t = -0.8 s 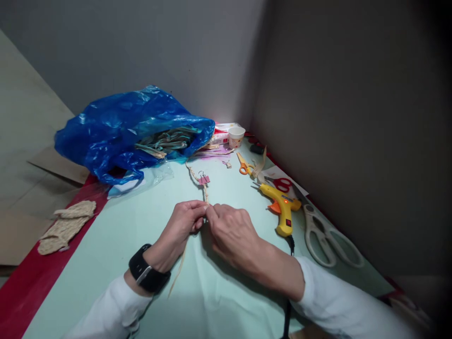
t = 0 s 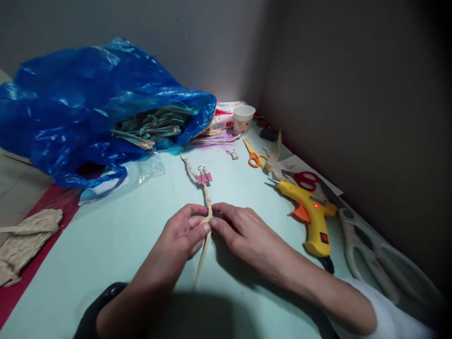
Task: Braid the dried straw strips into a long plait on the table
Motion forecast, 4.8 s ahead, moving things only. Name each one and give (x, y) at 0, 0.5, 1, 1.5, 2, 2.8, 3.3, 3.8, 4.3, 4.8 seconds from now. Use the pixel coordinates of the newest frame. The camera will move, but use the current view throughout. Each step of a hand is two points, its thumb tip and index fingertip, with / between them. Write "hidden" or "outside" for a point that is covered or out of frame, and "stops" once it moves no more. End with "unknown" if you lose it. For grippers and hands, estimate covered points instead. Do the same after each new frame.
left hand: (215, 223)/(210, 216) (203, 224)/(207, 231) (214, 254)/(220, 253) (211, 262)/(219, 243) (214, 253)/(218, 244) (224, 222)/(221, 222) (217, 222)/(211, 226) (219, 223)/(209, 238) (216, 229)/(212, 240) (211, 236)/(213, 239)
right hand: (215, 218)/(211, 225) (217, 220)/(219, 239) (217, 222)/(219, 242) (221, 222)/(235, 239) (218, 223)/(219, 239) (219, 227)/(215, 244) (223, 222)/(221, 227) (226, 228)/(227, 234) (213, 256)/(208, 258) (206, 227)/(209, 240)

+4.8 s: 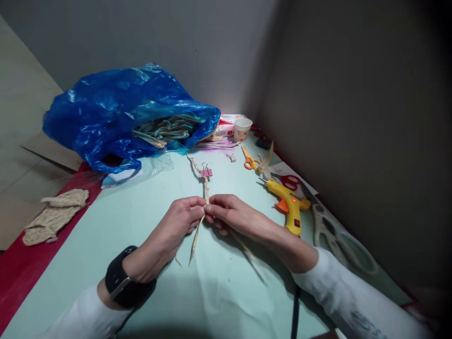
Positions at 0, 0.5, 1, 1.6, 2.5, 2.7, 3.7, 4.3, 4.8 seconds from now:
left hand: (210, 212)/(211, 215) (207, 212)/(208, 207) (206, 212)/(207, 222) (213, 209)/(209, 220) (214, 209)/(210, 218) (214, 210)/(211, 219) (210, 211)/(210, 219) (217, 231)/(215, 242) (195, 215)/(192, 223)
right hand: (207, 205)/(208, 217) (211, 209)/(212, 225) (213, 209)/(213, 222) (211, 206)/(211, 219) (218, 209)/(217, 216) (218, 215)/(219, 219) (208, 207)/(215, 220) (208, 206)/(206, 217) (211, 207)/(210, 221)

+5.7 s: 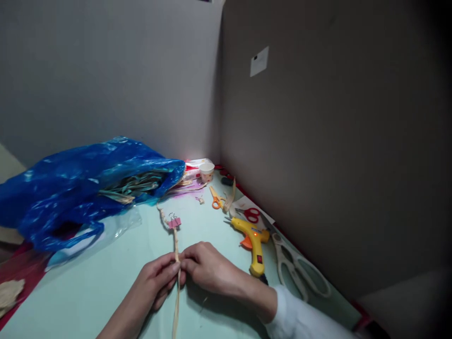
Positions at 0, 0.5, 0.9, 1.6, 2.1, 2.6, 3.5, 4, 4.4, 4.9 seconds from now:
wide dried straw husk: (231, 197) (231, 197) (231, 197) (227, 199) (215, 213) (209, 282) (214, 288) (215, 296) (211, 304) (213, 306)
left hand: (184, 260)/(183, 271) (188, 263)/(186, 269) (186, 263)/(182, 280) (189, 261)/(189, 278) (185, 262)/(186, 261) (185, 263)/(184, 273) (190, 273)/(188, 274) (187, 271)/(186, 276) stops
right hand: (186, 264)/(178, 283) (190, 271)/(188, 275) (189, 272)/(197, 272) (224, 196)/(224, 190) (213, 187)/(215, 193) (192, 266)/(203, 270) (190, 262)/(193, 266) (191, 264)/(193, 268) (191, 270)/(193, 272) (190, 272)/(194, 274)

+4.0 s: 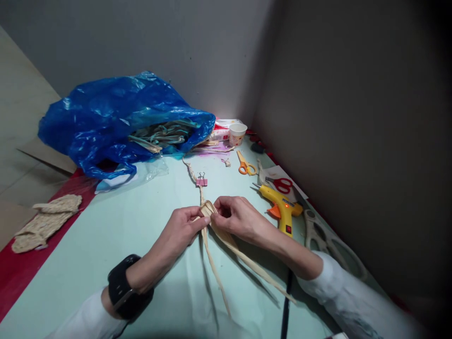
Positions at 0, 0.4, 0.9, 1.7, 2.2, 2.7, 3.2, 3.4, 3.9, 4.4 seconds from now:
wide dried straw husk: (234, 247) (229, 251) (231, 253) (232, 253) (223, 227) (379, 185) (297, 198) stops
narrow dried straw strip: hidden hidden hidden hidden (215, 268) (236, 261) (241, 260) (262, 260) (274, 269) (250, 264)
left hand: (213, 220)/(211, 224) (210, 219)/(211, 225) (212, 221)/(213, 224) (211, 221)/(212, 226) (211, 224)/(208, 229) (211, 224)/(208, 228) (208, 224)/(209, 224) (209, 217)/(211, 217) (206, 212)/(202, 216) (208, 215)/(201, 212)
right hand: (216, 216)/(217, 220) (216, 221)/(217, 223) (215, 222)/(218, 224) (216, 219)/(217, 225) (238, 202)/(242, 209) (338, 121)/(339, 135) (199, 218)/(197, 222) (214, 202)/(211, 204) (214, 208)/(208, 212) (211, 215)/(207, 227)

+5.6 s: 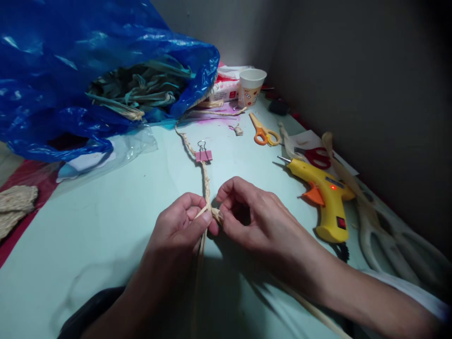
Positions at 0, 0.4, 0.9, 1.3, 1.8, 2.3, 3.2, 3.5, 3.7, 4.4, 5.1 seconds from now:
narrow dried straw strip: (297, 298) (219, 216) (292, 303) (310, 310) (297, 311) (332, 331) (278, 295) (273, 284) (266, 281) (286, 285) (283, 278)
left hand: (219, 210)/(210, 212) (220, 211)/(210, 213) (221, 210)/(211, 214) (223, 212)/(215, 214) (217, 204)/(216, 213) (220, 207)/(215, 212) (217, 209)/(213, 215) (216, 212)/(212, 217) (214, 214)/(214, 218) (209, 245)/(221, 229) (228, 217)/(222, 222)
right hand: (224, 212)/(220, 211) (219, 211)/(219, 224) (219, 214)/(221, 220) (223, 216)/(224, 227) (226, 215)/(224, 225) (228, 208)/(225, 213) (225, 211)/(223, 223) (225, 209)/(223, 220) (225, 209)/(221, 221) (228, 208)/(219, 224) (221, 207)/(215, 216)

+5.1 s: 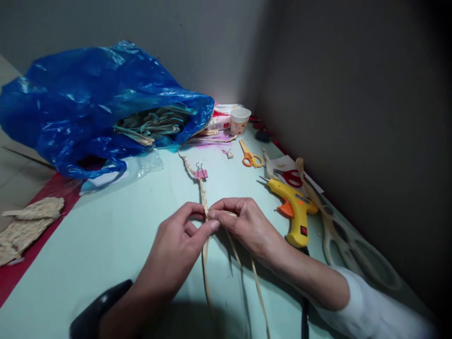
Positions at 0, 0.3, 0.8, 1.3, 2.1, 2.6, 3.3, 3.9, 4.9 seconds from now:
narrow dried straw strip: (254, 268) (257, 271) (267, 289) (284, 291) hidden hidden hidden hidden hidden
left hand: (216, 223)/(212, 227) (213, 217)/(211, 222) (213, 219)/(209, 225) (212, 219)/(208, 226) (210, 218)/(207, 224) (207, 222)/(204, 221) (205, 220)/(200, 209) (207, 242)/(208, 256) (214, 219)/(215, 218)
right hand: (211, 215)/(207, 222) (211, 215)/(210, 226) (220, 220)/(218, 229) (218, 220)/(217, 223) (218, 252)/(209, 248) (211, 222)/(209, 221) (205, 219)/(206, 238) (212, 222)/(222, 242) (213, 220)/(206, 233)

